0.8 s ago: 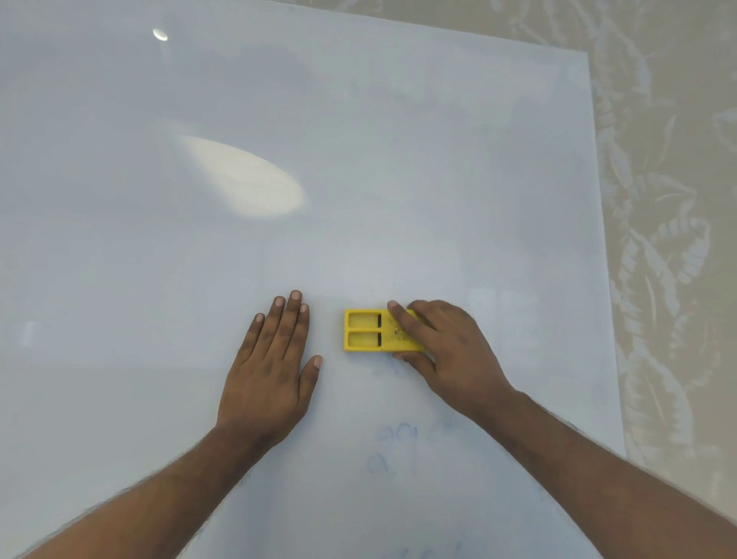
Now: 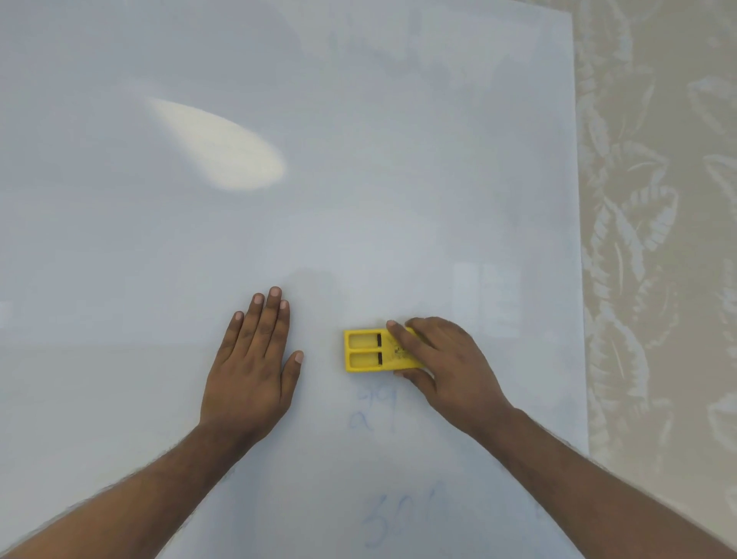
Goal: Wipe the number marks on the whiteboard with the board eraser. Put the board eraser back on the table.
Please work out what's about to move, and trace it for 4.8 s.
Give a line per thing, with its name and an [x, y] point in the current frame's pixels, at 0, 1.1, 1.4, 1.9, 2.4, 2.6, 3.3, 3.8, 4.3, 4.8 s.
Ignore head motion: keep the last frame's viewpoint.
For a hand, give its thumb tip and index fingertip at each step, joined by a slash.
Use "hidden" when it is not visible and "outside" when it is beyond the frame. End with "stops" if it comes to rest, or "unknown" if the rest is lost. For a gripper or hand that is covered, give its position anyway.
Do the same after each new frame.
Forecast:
yellow board eraser: [388, 349] [400, 375] [378, 437] [394, 412] [424, 485] [406, 462] [430, 481] [429, 549] outside outside
left hand: [292, 349]/[276, 301] [293, 409]/[278, 360] [293, 423]/[276, 376] [292, 443]/[278, 393] [291, 467]/[278, 416] [292, 476]/[279, 426] [291, 504]/[278, 450] [291, 528]/[280, 471] outside outside
right hand: [402, 363]/[398, 322] [412, 393]/[414, 351] [394, 452]/[389, 411] [405, 427]/[405, 387] [436, 493]/[434, 453] [412, 482]/[412, 441] [441, 496]/[442, 455] outside/[436, 524] outside outside/[482, 555]

